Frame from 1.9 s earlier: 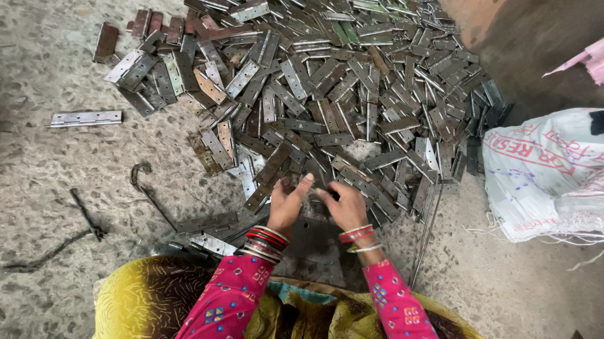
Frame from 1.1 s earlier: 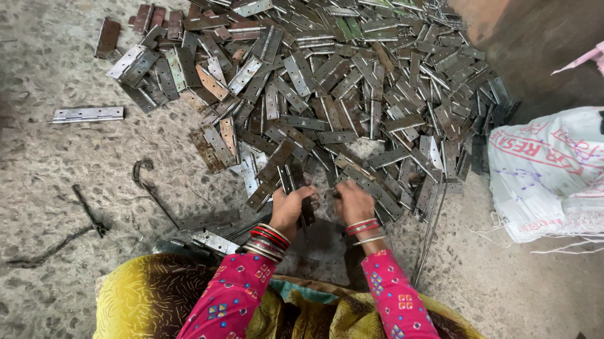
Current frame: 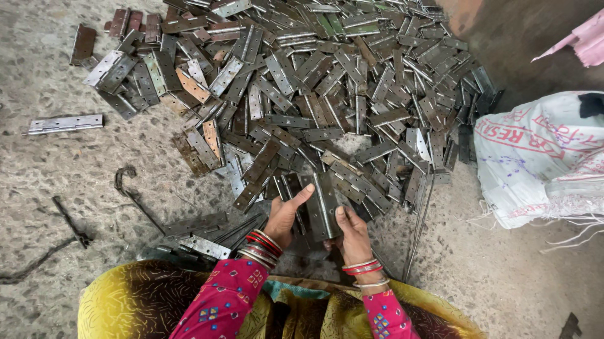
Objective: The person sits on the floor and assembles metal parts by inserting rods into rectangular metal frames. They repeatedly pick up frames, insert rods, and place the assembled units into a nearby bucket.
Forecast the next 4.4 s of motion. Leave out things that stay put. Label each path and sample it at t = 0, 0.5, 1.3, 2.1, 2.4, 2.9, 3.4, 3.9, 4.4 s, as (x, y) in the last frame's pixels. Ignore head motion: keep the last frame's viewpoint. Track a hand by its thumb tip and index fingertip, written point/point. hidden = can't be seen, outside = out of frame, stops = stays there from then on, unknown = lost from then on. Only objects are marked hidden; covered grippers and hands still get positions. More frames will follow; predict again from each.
rusty brown hinge: hidden hidden hidden (340, 164) (340, 164) (340, 164) (340, 164) (340, 164) (330, 170)
left hand: (307, 192)/(296, 198) (308, 203)/(307, 203) (309, 195)/(308, 196) (305, 198)/(302, 202) (308, 197)/(305, 200) (305, 199)/(301, 196) (306, 191)/(305, 195) (309, 199)/(308, 200) (305, 198)/(308, 199)
right hand: (341, 210)/(330, 213) (346, 191)/(359, 176) (337, 188)/(342, 184) (373, 208)/(382, 200) (359, 194)/(365, 191) (359, 206)/(367, 201) (357, 197)/(362, 200) (346, 186)/(353, 184) (334, 191)/(345, 180)

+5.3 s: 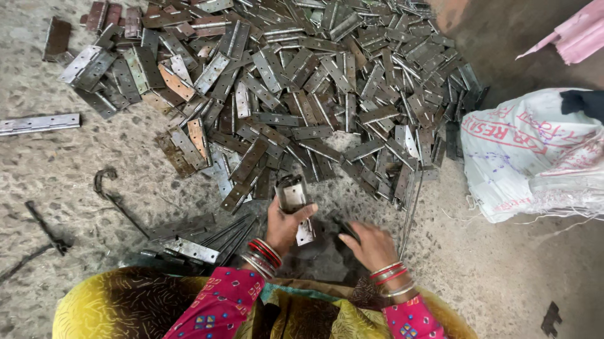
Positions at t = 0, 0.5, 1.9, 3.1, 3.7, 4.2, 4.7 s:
stack of metal hinges: (294, 207) (318, 224) (318, 225) (315, 222) (313, 225) (316, 222) (322, 224)
long steel bolt: (351, 233) (349, 230) (347, 221) (322, 222) (333, 222) (336, 216) (344, 218)
left hand: (315, 206)/(303, 194) (328, 234)/(320, 208) (329, 235)/(322, 209) (324, 237)/(319, 209) (326, 236)/(320, 210) stops
right hand: (342, 236)/(350, 222) (357, 242)/(361, 233) (353, 251)/(349, 247) (342, 247)/(343, 245) (347, 246)/(350, 247) (345, 236)/(353, 245) (348, 228)/(359, 238)

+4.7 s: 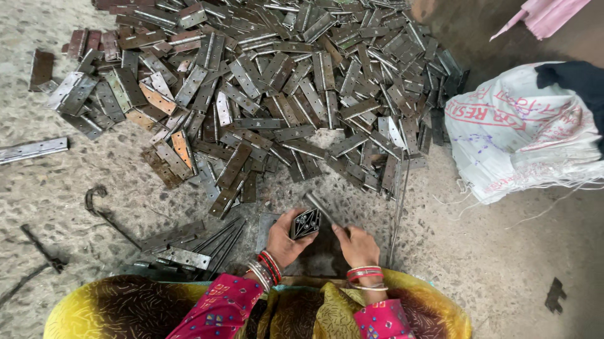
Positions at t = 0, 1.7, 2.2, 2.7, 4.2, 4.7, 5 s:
long steel bolt: (327, 215) (328, 237) stops
two-pronged wire hook: (398, 207) hidden (410, 210) (401, 198) (290, 169) (230, 168) (187, 148)
left hand: (315, 234)/(306, 212) outside (180, 165)/(183, 159) (192, 159)/(195, 154) (142, 160)/(143, 157) (127, 156)/(128, 150) (119, 158)/(119, 151)

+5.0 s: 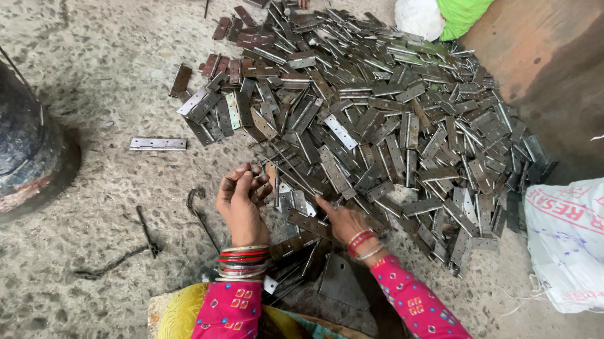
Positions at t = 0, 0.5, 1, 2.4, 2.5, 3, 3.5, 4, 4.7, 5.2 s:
two-pronged wire hook: (293, 175) (371, 251) (362, 125) (374, 140) (368, 138) (379, 196) (401, 204) (441, 146) (423, 268) (423, 172)
left hand: (246, 174)/(246, 168) (259, 176)/(259, 171) (266, 176)/(267, 172) (284, 179)/(286, 175) (284, 179)/(286, 175) (284, 178)/(286, 174) (288, 179)/(289, 175) (290, 178)/(292, 175) (298, 189)/(301, 186) (304, 185)/(307, 181)
right hand: (344, 221)/(321, 196) (415, 309)/(407, 284) (377, 172)/(374, 149) (383, 188)/(384, 166) (380, 179)/(378, 157) (403, 269)/(399, 232) (410, 274)/(420, 254) (423, 178)/(435, 166) (422, 327)/(422, 307) (412, 203)/(427, 190)

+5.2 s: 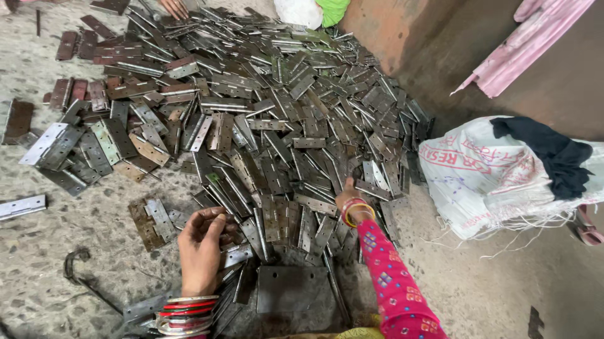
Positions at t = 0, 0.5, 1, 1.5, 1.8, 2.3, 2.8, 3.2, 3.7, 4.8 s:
two-pronged wire hook: (343, 162) (335, 209) (325, 251) (296, 161) (289, 195) (316, 250) (376, 227) (414, 263) stops
bunch of dark metal hinges: hidden hidden hidden hidden hidden hidden hidden hidden (279, 266) (247, 253)
left hand: (221, 218)/(223, 212) (221, 217)/(223, 212) (224, 219)/(226, 214) (223, 216)/(225, 211) (229, 215)/(231, 210) (230, 221)/(232, 216) (234, 225)/(236, 220) (252, 240)/(254, 235) (280, 252)/(283, 261) (261, 252)/(262, 249)
right hand: (343, 194)/(352, 176) (340, 266)/(347, 233) (331, 324)/(341, 282) (291, 201)/(300, 180) (299, 249)/(302, 218) (333, 315)/(335, 274) (365, 265)/(376, 247) (319, 272)/(332, 258) (300, 284)/(305, 281) (286, 253)/(289, 235)

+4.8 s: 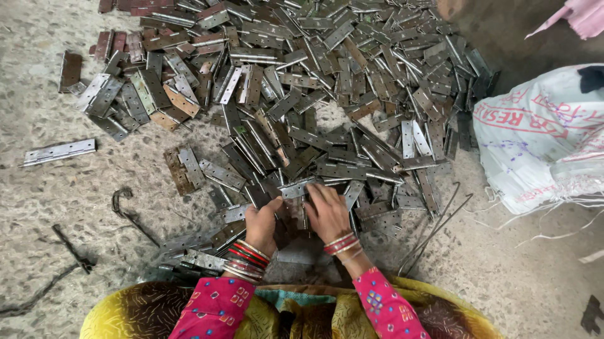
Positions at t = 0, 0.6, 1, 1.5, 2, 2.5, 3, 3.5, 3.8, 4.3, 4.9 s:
bunch of dark metal hinges: (266, 200) (267, 203) (265, 205) (224, 187) (196, 180) (254, 195) (268, 195) (270, 198) (282, 201) (268, 201) (268, 203)
dark grey steel hinge: hidden hidden (298, 194) (285, 212) (290, 238) (299, 213) (302, 208) (310, 212) hidden hidden hidden
left hand: (279, 199)/(281, 197) (280, 195)/(277, 193) (277, 197)/(276, 195) (235, 171)/(234, 167) (196, 167)/(196, 164) (269, 178)/(262, 175) (287, 192)/(280, 182) (284, 190)/(283, 183) (287, 189)/(292, 191) (276, 191)/(273, 185) (273, 185)/(274, 184)
right hand: (304, 203)/(307, 186) (314, 196)/(319, 195) (295, 214)/(313, 201) (294, 228)/(300, 222) (299, 254)/(307, 244) (308, 235)/(315, 223) (319, 218)/(314, 216) (337, 205)/(323, 212) (292, 236)/(298, 214) (298, 227)/(313, 209) (328, 198)/(328, 194)

